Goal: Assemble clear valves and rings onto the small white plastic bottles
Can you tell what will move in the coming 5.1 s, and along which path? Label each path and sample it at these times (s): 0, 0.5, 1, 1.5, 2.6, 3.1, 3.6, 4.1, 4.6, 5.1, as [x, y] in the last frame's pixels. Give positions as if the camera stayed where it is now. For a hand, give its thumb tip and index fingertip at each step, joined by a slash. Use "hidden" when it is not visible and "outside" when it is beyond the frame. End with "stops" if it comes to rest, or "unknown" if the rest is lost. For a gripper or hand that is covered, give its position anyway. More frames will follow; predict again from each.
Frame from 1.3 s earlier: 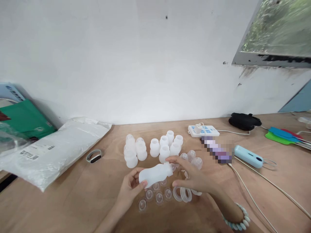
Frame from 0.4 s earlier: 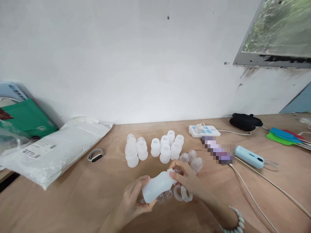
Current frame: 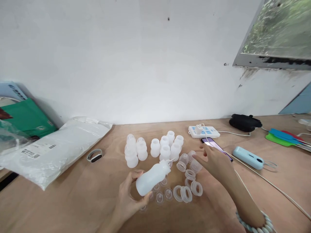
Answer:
small white plastic bottle: [151, 179] [152, 179] [155, 181] [153, 172] [144, 156] stops
clear ring with valve: [168, 165] [169, 168] [172, 171] [163, 158] hidden hidden hidden hidden hidden hidden
clear dome cap: hidden [190, 157] [176, 170] [164, 155] [143, 148] stops
clear screw ring: [186, 194] [186, 194] [186, 194] [186, 194] [186, 194] [186, 193] [164, 179] [164, 178] stops
left hand: [146, 188]/[143, 176] [147, 189]/[144, 175] [152, 195]/[149, 177] [154, 184]/[151, 170] [146, 178]/[146, 184] [150, 181]/[152, 183] [150, 180]/[153, 182] [154, 178]/[158, 175] [164, 179]/[165, 178] [163, 181]/[166, 176]
right hand: [193, 155]/[198, 152] [196, 159]/[190, 150] [178, 174]/[173, 164] [165, 158]/[159, 151] [159, 139]/[157, 139] [188, 199]/[182, 189] [167, 184]/[162, 177] [166, 176]/[164, 179] [165, 173]/[163, 176] [166, 171]/[163, 176]

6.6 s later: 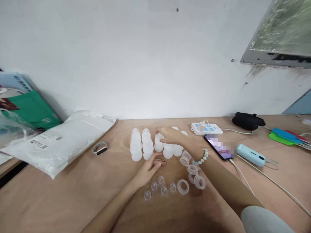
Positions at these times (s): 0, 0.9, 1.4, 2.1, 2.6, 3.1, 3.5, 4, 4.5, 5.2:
small white plastic bottle: [159, 143] [168, 153] [160, 173] [163, 175] [163, 172] [164, 174] [164, 175] [164, 177] [165, 179] [157, 175]
clear screw ring: [159, 136] [185, 142] [178, 168] [180, 169] [180, 166] [181, 169] [181, 171] [181, 172] [181, 174] [174, 166]
clear nipple valve: hidden [189, 140] [182, 167] [183, 165] [184, 164] [184, 169] [185, 170] [185, 170] [186, 174] [179, 164]
left hand: [162, 162]/[162, 156] [152, 164]/[157, 146] [152, 163]/[158, 175] [161, 186]/[159, 169] [159, 181]/[158, 167] [159, 182]/[158, 168] [160, 184]/[159, 168] [160, 188]/[160, 174] [155, 187]/[162, 180] [152, 182]/[153, 170]
right hand: [158, 140]/[155, 136] [185, 150]/[185, 138] [176, 177]/[173, 164] [178, 165]/[176, 167] [180, 171]/[177, 157] [183, 160]/[177, 155] [179, 177]/[177, 168] [178, 177]/[175, 167] [180, 169]/[178, 170] [199, 153]/[196, 144]

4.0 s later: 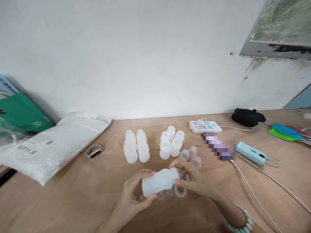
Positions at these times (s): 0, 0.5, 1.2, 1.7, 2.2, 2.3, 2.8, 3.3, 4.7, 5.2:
small white plastic bottle: [158, 182] [161, 183] [151, 180] [150, 187] [150, 189] [149, 188] [157, 135] [151, 140] stops
clear screw ring: [176, 175] [177, 178] [169, 170] [170, 178] [170, 181] [169, 181] [162, 127] hidden hidden hidden
clear nipple valve: [181, 173] [182, 177] [174, 167] [176, 176] [176, 179] [176, 179] hidden hidden hidden hidden
clear dome cap: hidden hidden [191, 155] [177, 176] [177, 179] [177, 179] [164, 124] [151, 132] stops
clear screw ring: [181, 163] [181, 163] [181, 163] [181, 163] [181, 163] [181, 163] [181, 163] [181, 163] [169, 171] [157, 181]
left hand: [155, 193]/[155, 178] [150, 192]/[156, 184] [146, 187]/[146, 175] [149, 196]/[146, 181] [148, 200]/[145, 183] [147, 197]/[145, 181] [140, 184]/[140, 168] [140, 178]/[142, 168] [148, 176]/[153, 182] [146, 173]/[149, 174]
right hand: [173, 181]/[170, 170] [176, 173]/[174, 173] [196, 155]/[193, 145] [180, 184]/[176, 170] [177, 190]/[174, 174] [176, 187]/[173, 172] [163, 127]/[159, 121] [151, 133]/[148, 131] [170, 174]/[169, 171] [159, 188]/[153, 177]

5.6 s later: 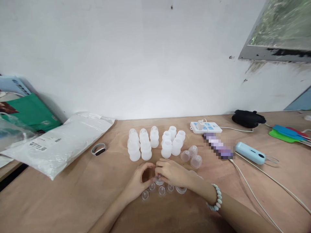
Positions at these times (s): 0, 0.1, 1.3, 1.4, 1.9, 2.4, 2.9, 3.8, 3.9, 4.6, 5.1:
small white plastic bottle: [167, 149] [167, 149] [167, 149] [167, 149] [167, 149] [167, 153] [161, 168] [156, 170] stops
clear screw ring: [159, 180] [159, 178] [161, 173] [161, 173] [170, 143] [168, 151] [169, 162] [167, 169] stops
clear nipple valve: [159, 179] [159, 177] [161, 172] [161, 173] [171, 141] [168, 150] [171, 160] hidden hidden [172, 172] [172, 170]
left hand: [154, 178]/[155, 168] [156, 179]/[156, 168] [165, 180]/[165, 163] [165, 181]/[163, 156] [158, 169]/[161, 155] [160, 171]/[160, 156] [163, 175]/[164, 160] [164, 177]/[159, 166] [165, 178]/[160, 166] [166, 183]/[160, 168] [165, 182]/[160, 168]
right hand: [159, 177]/[159, 178] [158, 174]/[159, 176] [162, 178]/[162, 171] [162, 183]/[160, 172] [176, 145]/[167, 138] [171, 155]/[165, 149] [167, 170]/[163, 160] [171, 169]/[161, 166] [170, 171]/[161, 166] [169, 162]/[165, 159] [166, 174]/[166, 161]

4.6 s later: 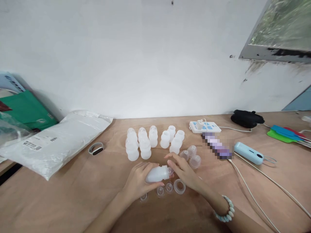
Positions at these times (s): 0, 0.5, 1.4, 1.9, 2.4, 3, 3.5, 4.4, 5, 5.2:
small white plastic bottle: [155, 174] [155, 173] [156, 176] [153, 172] [154, 172] [153, 171] [152, 164] [154, 146] stops
clear screw ring: [167, 172] [166, 171] [166, 173] [163, 169] [163, 169] [164, 169] [162, 156] hidden hidden hidden
clear nipple valve: [171, 172] [170, 170] [171, 173] [167, 167] [168, 167] [168, 168] [165, 154] hidden hidden hidden
clear dome cap: [184, 155] [184, 155] [184, 155] [185, 155] [182, 156] [168, 168] [165, 154] [154, 138] stops
clear screw ring: [186, 176] [186, 176] [186, 176] [186, 176] [186, 176] [186, 176] [186, 176] [186, 176] [185, 175] [180, 167]
left hand: [164, 184]/[158, 168] [164, 182]/[158, 168] [164, 185]/[160, 169] [160, 176]/[155, 166] [161, 176]/[156, 166] [160, 180]/[156, 165] [157, 173]/[152, 154] [151, 166]/[151, 169] [150, 175]/[156, 179] [155, 177]/[158, 178]
right hand: [168, 162]/[164, 159] [164, 175]/[164, 161] [162, 181]/[165, 173] [181, 152]/[182, 152] [184, 158]/[183, 153] [165, 174]/[168, 167] [159, 161]/[158, 150] [154, 144]/[156, 134] [187, 177]/[182, 177] [183, 171]/[177, 170]

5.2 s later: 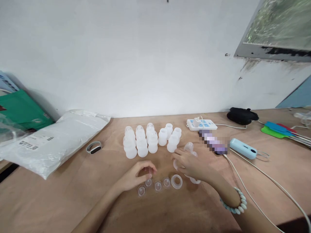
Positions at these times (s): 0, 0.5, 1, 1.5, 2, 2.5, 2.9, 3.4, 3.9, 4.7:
clear screw ring: [177, 164] [167, 181] [156, 170] [156, 169] [156, 168] [156, 168] [157, 170] [160, 174] [167, 168] [168, 168]
clear nipple valve: [167, 183] [167, 183] [156, 169] [156, 168] [156, 167] [156, 168] [157, 169] [160, 173] [167, 167] [168, 167]
left hand: [153, 174]/[156, 174] [155, 175]/[156, 175] [158, 174]/[160, 167] [159, 174]/[157, 170] [158, 174]/[160, 166] [157, 176]/[160, 163] [158, 178]/[155, 161] [158, 181]/[152, 162] [157, 169]/[157, 168] [158, 171]/[158, 171]
right hand: [180, 167]/[174, 166] [166, 188]/[164, 179] [157, 167]/[157, 170] [156, 164]/[156, 169] [163, 158]/[162, 160] [193, 156]/[193, 154] [163, 176]/[161, 164] [158, 186]/[158, 172] [170, 171]/[164, 167] [166, 134]/[164, 130]

